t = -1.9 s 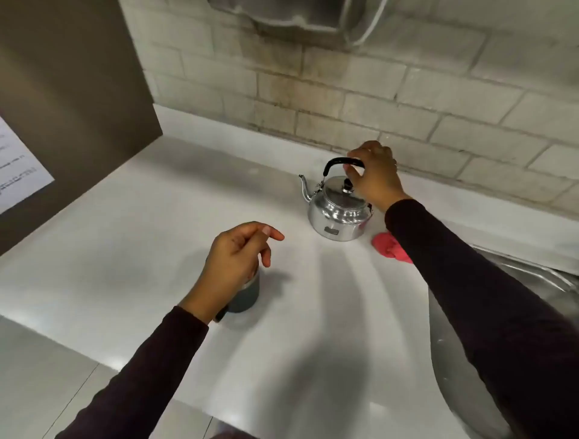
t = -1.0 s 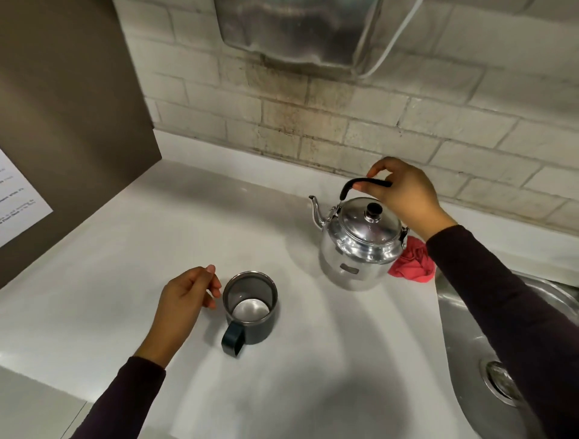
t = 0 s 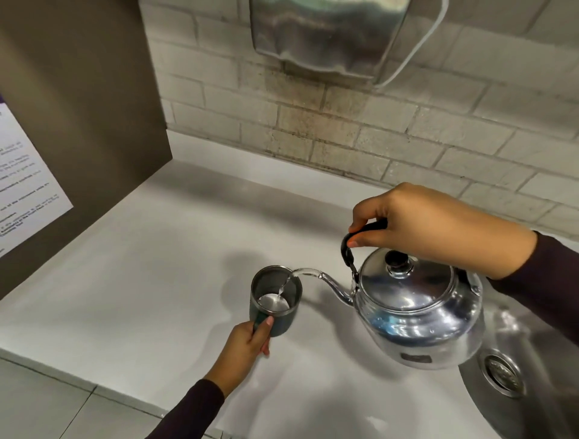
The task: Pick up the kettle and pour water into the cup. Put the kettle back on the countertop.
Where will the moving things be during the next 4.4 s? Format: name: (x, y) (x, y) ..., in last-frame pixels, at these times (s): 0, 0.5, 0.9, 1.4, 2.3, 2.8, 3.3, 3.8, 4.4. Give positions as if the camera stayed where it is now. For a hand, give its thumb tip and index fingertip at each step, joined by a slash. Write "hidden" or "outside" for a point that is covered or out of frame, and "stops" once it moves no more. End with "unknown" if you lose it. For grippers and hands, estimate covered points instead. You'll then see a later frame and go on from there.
silver kettle with black handle: (417, 305) (440, 317) (455, 326) (461, 326) (464, 327) (451, 323) (414, 328) (414, 307) (375, 228)
left hand: (270, 317)/(265, 353) (270, 318)/(265, 352) (269, 316)/(266, 353) (269, 316)/(266, 352) (271, 314)/(265, 352) (270, 316)/(266, 351) (245, 301)/(251, 324) (260, 261)/(266, 289) (309, 232)/(318, 255)
right hand: (347, 242)/(353, 236) (353, 254)/(359, 241) (359, 261)/(365, 248) (355, 262)/(362, 247) (350, 256)/(360, 244) (346, 256)/(356, 244) (400, 274)/(408, 262) (448, 236)/(453, 263) (394, 180)/(398, 196)

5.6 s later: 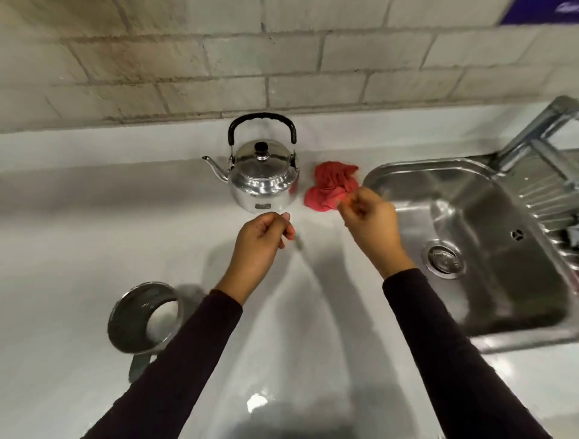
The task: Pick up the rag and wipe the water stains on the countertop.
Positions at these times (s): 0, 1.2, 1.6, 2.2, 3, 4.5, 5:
dark green metal mug: (149, 321) (149, 321) (149, 321) (145, 330) (171, 301) (186, 289) (148, 317)
red cloth rag: (331, 186) (285, 322) outside (57, 401) (91, 364) (137, 375) (58, 364)
left hand: (286, 215)/(294, 236) (281, 286)/(276, 276) outside (80, 376)/(46, 353) (112, 338)/(124, 311) (170, 372)/(173, 352) (93, 347)/(99, 335)
right hand: (337, 202)/(344, 210) (330, 277)/(341, 286) (198, 345)/(218, 356) (118, 386)/(110, 392) (161, 334)/(189, 362) (183, 322)/(201, 348) (154, 348)/(169, 370)

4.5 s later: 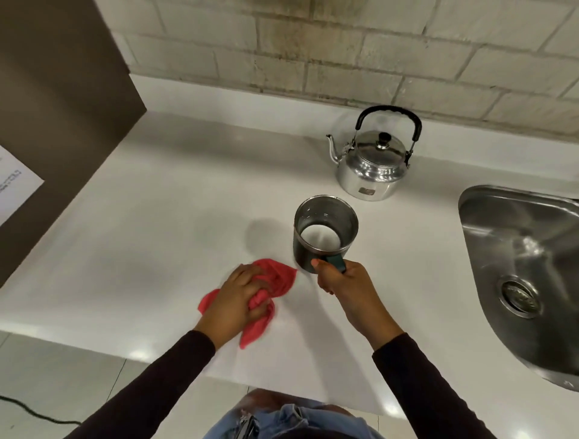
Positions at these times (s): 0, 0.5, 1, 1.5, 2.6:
dark green metal mug: (324, 234) (281, 249) (275, 245) (282, 252) hidden
red cloth rag: (256, 294) (203, 266) (209, 285) (294, 353) (455, 183)
left hand: (269, 305)/(270, 290) (213, 264)/(217, 257) (211, 278)/(218, 269) (297, 342)/(307, 328) (466, 175)/(459, 174)
right hand: (313, 260)/(330, 283) (275, 277)/(291, 295) (257, 281)/(259, 291) (362, 298)/(349, 295) (532, 263)/(524, 259)

